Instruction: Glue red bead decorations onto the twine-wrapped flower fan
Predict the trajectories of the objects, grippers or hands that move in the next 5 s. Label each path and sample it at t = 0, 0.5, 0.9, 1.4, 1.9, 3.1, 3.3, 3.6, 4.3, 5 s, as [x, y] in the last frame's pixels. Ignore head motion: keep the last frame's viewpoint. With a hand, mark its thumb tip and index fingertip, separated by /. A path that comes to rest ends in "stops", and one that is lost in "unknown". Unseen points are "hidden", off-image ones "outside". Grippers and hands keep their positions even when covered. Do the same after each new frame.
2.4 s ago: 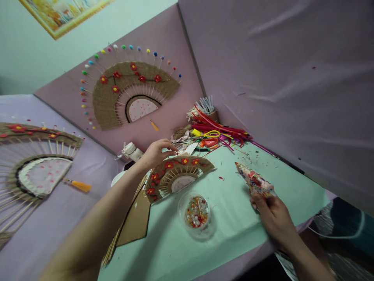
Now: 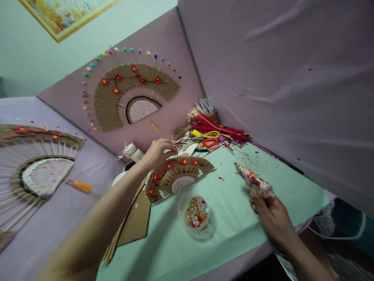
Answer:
left hand: [178, 151]/[178, 155] [178, 151]/[177, 154] [177, 152]/[177, 153] [177, 152]/[176, 153] [177, 152]/[177, 154] [178, 151]/[178, 154] [178, 151]/[177, 154] [178, 152]/[177, 154] [157, 162]/[158, 157] [174, 216]/[175, 218]
right hand: [252, 192]/[248, 191] [252, 192]/[248, 192] [253, 192]/[248, 191] [252, 192]/[249, 189] [252, 192]/[248, 190] [252, 193]/[249, 191] [252, 192]/[248, 190] [253, 192]/[248, 192] [253, 192]/[249, 192] [252, 191]/[253, 198]

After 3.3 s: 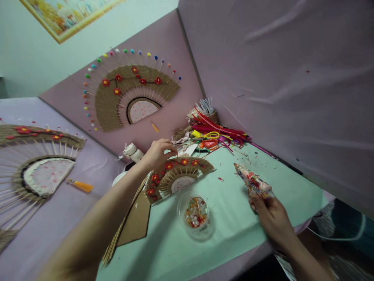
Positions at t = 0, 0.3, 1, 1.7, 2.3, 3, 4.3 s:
floral-patterned hot glue gun: [255, 185] [255, 185] [257, 185] [255, 183] [255, 184] [255, 183] [199, 224]
left hand: [178, 152]/[177, 155] [178, 152]/[177, 154] [157, 163]/[158, 157] [173, 217]/[175, 218] [196, 213]/[195, 219] [200, 215]/[199, 220] [154, 211]/[158, 206]
right hand: [251, 193]/[248, 191] [252, 193]/[248, 192] [252, 193]/[249, 193] [251, 192]/[252, 199] [251, 192]/[251, 196] [251, 192]/[252, 197] [197, 243]/[201, 246]

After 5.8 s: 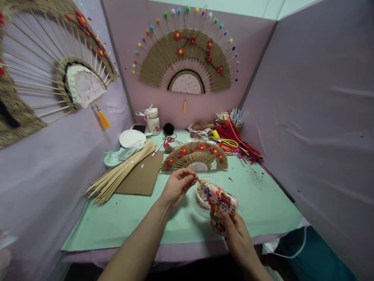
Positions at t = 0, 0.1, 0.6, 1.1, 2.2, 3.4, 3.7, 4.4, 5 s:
floral-patterned hot glue gun: [220, 201] [219, 201] [218, 200] [219, 200] [218, 199] [255, 198] [260, 182] [250, 182] [249, 182]
small red bead: [196, 177] [196, 178] [196, 177] [197, 179] [197, 179] [193, 174] [181, 151] [183, 138] [184, 140]
left hand: [195, 176]/[193, 175] [195, 176]/[193, 175] [197, 178]/[195, 178] [198, 180]/[196, 179] [198, 180]/[196, 180] [194, 176]/[192, 174] [182, 152]/[179, 151] [184, 138]/[182, 137] [184, 140]/[184, 140]
right hand: [221, 209]/[212, 213] [221, 209]/[211, 213] [220, 208]/[209, 211] [220, 208]/[208, 213] [220, 207]/[210, 216] [250, 205]/[239, 205] [256, 187]/[255, 190] [247, 188]/[246, 184] [246, 188]/[246, 184]

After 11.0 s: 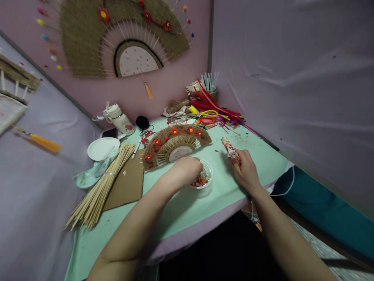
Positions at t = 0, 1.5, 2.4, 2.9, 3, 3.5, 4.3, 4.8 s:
small pale bead: hidden hidden hidden hidden hidden hidden [174, 148] [152, 132]
left hand: [194, 173]/[195, 176] [193, 171]/[192, 171] [195, 180]/[196, 177] [188, 166]/[189, 171] [188, 170]/[190, 173] [195, 176]/[196, 174] [172, 151]/[174, 150] [148, 135]/[150, 132]
right hand: [231, 157]/[229, 150] [229, 157]/[228, 150] [229, 157]/[227, 150] [229, 157]/[227, 150] [229, 157]/[227, 150] [229, 158]/[227, 150] [231, 157]/[229, 152] [224, 164]/[219, 174]

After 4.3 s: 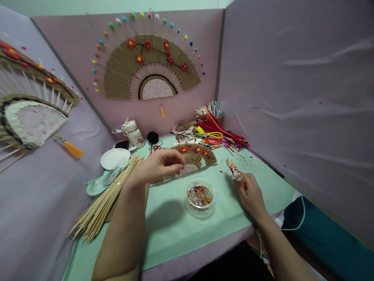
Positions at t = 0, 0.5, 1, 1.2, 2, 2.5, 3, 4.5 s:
floral-patterned hot glue gun: [237, 174] [230, 174] [206, 178] [208, 179] [210, 181] [210, 181] [212, 178] [212, 178]
small pale bead: [185, 165] [169, 149] [168, 148] [175, 152] [179, 153] [180, 154] [186, 157] [186, 159]
left hand: [183, 168]/[184, 167] [166, 152]/[167, 149] [168, 151]/[168, 149] [175, 154]/[174, 152] [178, 154]/[178, 152] [181, 156]/[180, 155] [187, 160]/[186, 158] [187, 161]/[187, 160]
right hand: [237, 179]/[235, 174] [230, 184]/[224, 194] [207, 189]/[201, 197] [209, 192]/[201, 199] [209, 194]/[201, 199] [212, 191]/[205, 203] [211, 187]/[205, 199] [210, 187]/[199, 195]

